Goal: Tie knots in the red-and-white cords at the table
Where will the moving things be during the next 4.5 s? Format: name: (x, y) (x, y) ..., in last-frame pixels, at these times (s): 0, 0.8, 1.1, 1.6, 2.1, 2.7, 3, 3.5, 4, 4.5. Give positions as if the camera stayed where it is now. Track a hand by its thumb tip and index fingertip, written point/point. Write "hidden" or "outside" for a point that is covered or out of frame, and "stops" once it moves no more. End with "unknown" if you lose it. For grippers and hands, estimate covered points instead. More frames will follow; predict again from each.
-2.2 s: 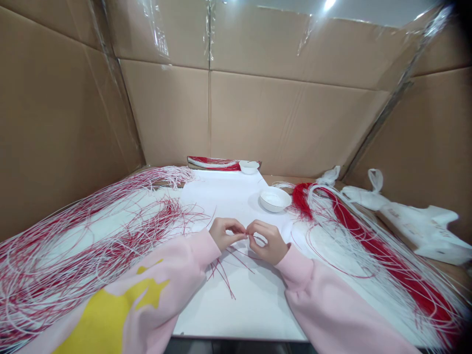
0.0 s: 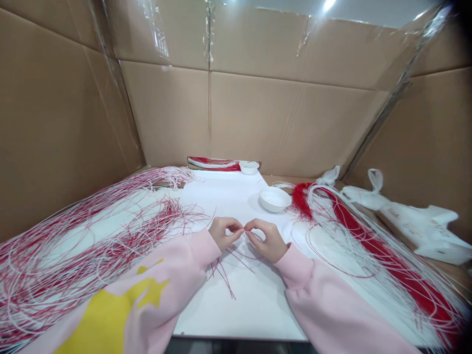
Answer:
left hand: (243, 230)/(244, 233) (240, 223)/(243, 224) (237, 230)/(239, 228) (235, 234)/(238, 231) (235, 234)/(238, 231) (235, 235)/(237, 231) (241, 241)/(237, 230) (238, 233)/(237, 233) (241, 233)/(239, 233) (248, 227)/(248, 229)
right hand: (250, 233)/(246, 234) (264, 215)/(261, 216) (254, 224)/(251, 225) (251, 225)/(247, 228) (251, 224)/(247, 226) (252, 228)/(245, 227) (247, 234)/(244, 237) (250, 225)/(249, 229) (247, 228)/(247, 233) (253, 227)/(252, 228)

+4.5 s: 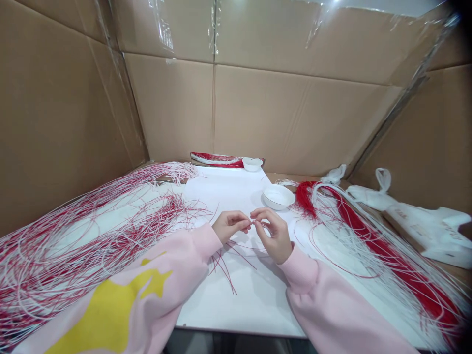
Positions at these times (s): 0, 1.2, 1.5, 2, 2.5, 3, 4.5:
right hand: (256, 224)/(255, 225) (257, 230)/(257, 233) (256, 230)/(255, 234) (255, 230)/(254, 235) (255, 231)/(254, 236) (255, 231)/(254, 234) (252, 226)/(250, 228)

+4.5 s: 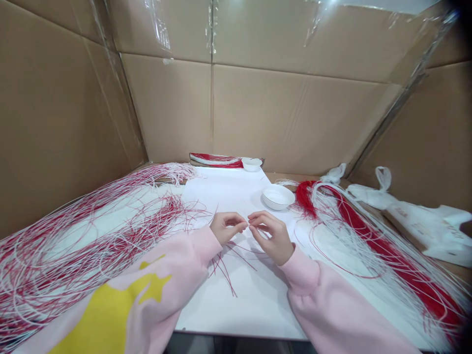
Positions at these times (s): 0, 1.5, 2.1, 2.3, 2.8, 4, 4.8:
left hand: (249, 225)/(247, 227) (235, 227)/(233, 219) (239, 227)/(238, 229) (240, 228)/(240, 229) (246, 222)/(247, 222) stops
right hand: (252, 227)/(250, 229) (250, 233)/(247, 236) (254, 222)/(254, 225) (255, 226)/(256, 229) (257, 232)/(258, 235) stops

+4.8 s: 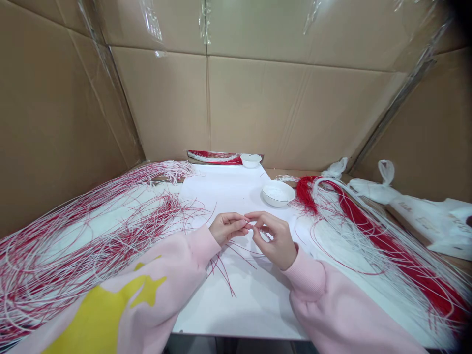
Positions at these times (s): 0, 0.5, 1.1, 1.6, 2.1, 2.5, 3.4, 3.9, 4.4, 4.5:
left hand: (246, 223)/(247, 221) (247, 223)/(248, 221) (249, 226)/(249, 223) (251, 229)/(251, 227) (249, 227)/(247, 227) (249, 225)/(246, 227) (236, 218)/(239, 217) (239, 231)/(230, 225) (240, 229)/(238, 231) (242, 228)/(240, 230)
right hand: (256, 230)/(256, 235) (256, 231)/(256, 235) (255, 230)/(256, 236) (254, 232)/(255, 238) (252, 231)/(252, 234) (252, 230)/(253, 231) (252, 217)/(248, 220) (253, 241)/(247, 245) (254, 224)/(253, 227) (252, 225)/(252, 228)

